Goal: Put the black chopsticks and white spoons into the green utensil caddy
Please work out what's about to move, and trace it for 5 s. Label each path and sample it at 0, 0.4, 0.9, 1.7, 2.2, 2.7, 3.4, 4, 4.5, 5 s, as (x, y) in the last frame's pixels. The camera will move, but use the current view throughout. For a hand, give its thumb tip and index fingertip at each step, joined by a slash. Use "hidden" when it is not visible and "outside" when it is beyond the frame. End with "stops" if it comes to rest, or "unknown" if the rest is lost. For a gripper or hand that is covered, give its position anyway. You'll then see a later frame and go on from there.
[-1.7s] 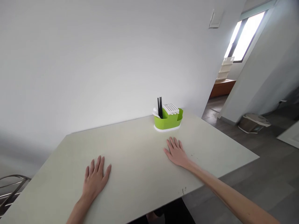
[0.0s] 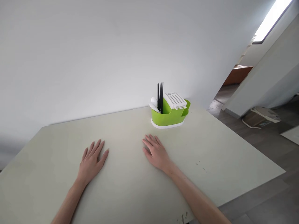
green utensil caddy: (169, 114) (169, 114) (169, 114) (169, 114) (169, 114) (169, 114) (166, 116) (165, 117) (163, 119) (156, 121)
right hand: (144, 149)/(141, 141) (145, 149)/(142, 142) (144, 148)/(142, 143) (151, 142)/(152, 132) (169, 133)/(182, 121) (171, 133)/(185, 119) (169, 133)/(180, 117) (171, 134)/(175, 121) (170, 135)/(173, 122) (164, 137)/(167, 123)

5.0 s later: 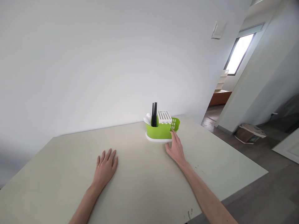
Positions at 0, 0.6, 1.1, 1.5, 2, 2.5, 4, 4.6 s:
green utensil caddy: (161, 129) (150, 134) (144, 137) stops
bunch of black chopsticks: (154, 116) (154, 116) (154, 116) (154, 116) (154, 116) (145, 120) (75, 159) (80, 168)
right hand: (168, 143)/(170, 130) (161, 148)/(160, 134) (157, 151)/(154, 136) (157, 152)/(153, 137) stops

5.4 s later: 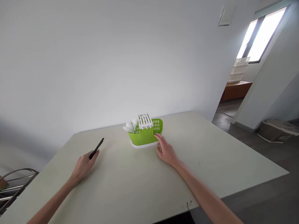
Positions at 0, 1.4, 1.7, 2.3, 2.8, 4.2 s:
bunch of black chopsticks: (93, 154) (82, 168) (74, 182) stops
left hand: (100, 152)/(91, 161) (94, 161)/(90, 152) (119, 139)/(114, 129) (137, 126)/(135, 118) (135, 125)/(134, 120) (136, 122)/(131, 130)

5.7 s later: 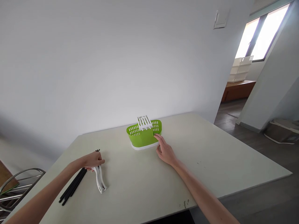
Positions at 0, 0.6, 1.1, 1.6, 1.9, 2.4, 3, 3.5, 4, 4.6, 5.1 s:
green utensil caddy: (145, 136) (145, 136) (145, 136) (144, 134) (134, 132) (109, 132) (102, 134) stops
bunch of white spoons: (99, 175) (97, 176) (86, 180) stops
left hand: (103, 164)/(93, 168) (110, 158)/(103, 164) (119, 141)/(119, 138) (149, 137)/(150, 126) (137, 133)/(136, 125) (108, 129)/(105, 124) (99, 130)/(96, 124) (99, 130)/(96, 124) (99, 129)/(97, 125) (99, 130)/(96, 125) (101, 133)/(97, 125)
right hand: (159, 147)/(154, 136) (159, 147)/(154, 136) (159, 148)/(153, 136) (158, 150)/(152, 137) (155, 139)/(165, 124) (153, 145)/(256, 77) unknown

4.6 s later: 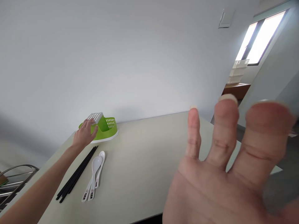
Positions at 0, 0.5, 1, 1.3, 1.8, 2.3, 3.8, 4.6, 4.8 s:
left hand: (98, 126)/(95, 120) (100, 129)/(96, 121) (99, 129)/(96, 121) (100, 129)/(96, 121) (124, 143)/(125, 135) (142, 156)/(141, 162) (143, 160)/(142, 164) stops

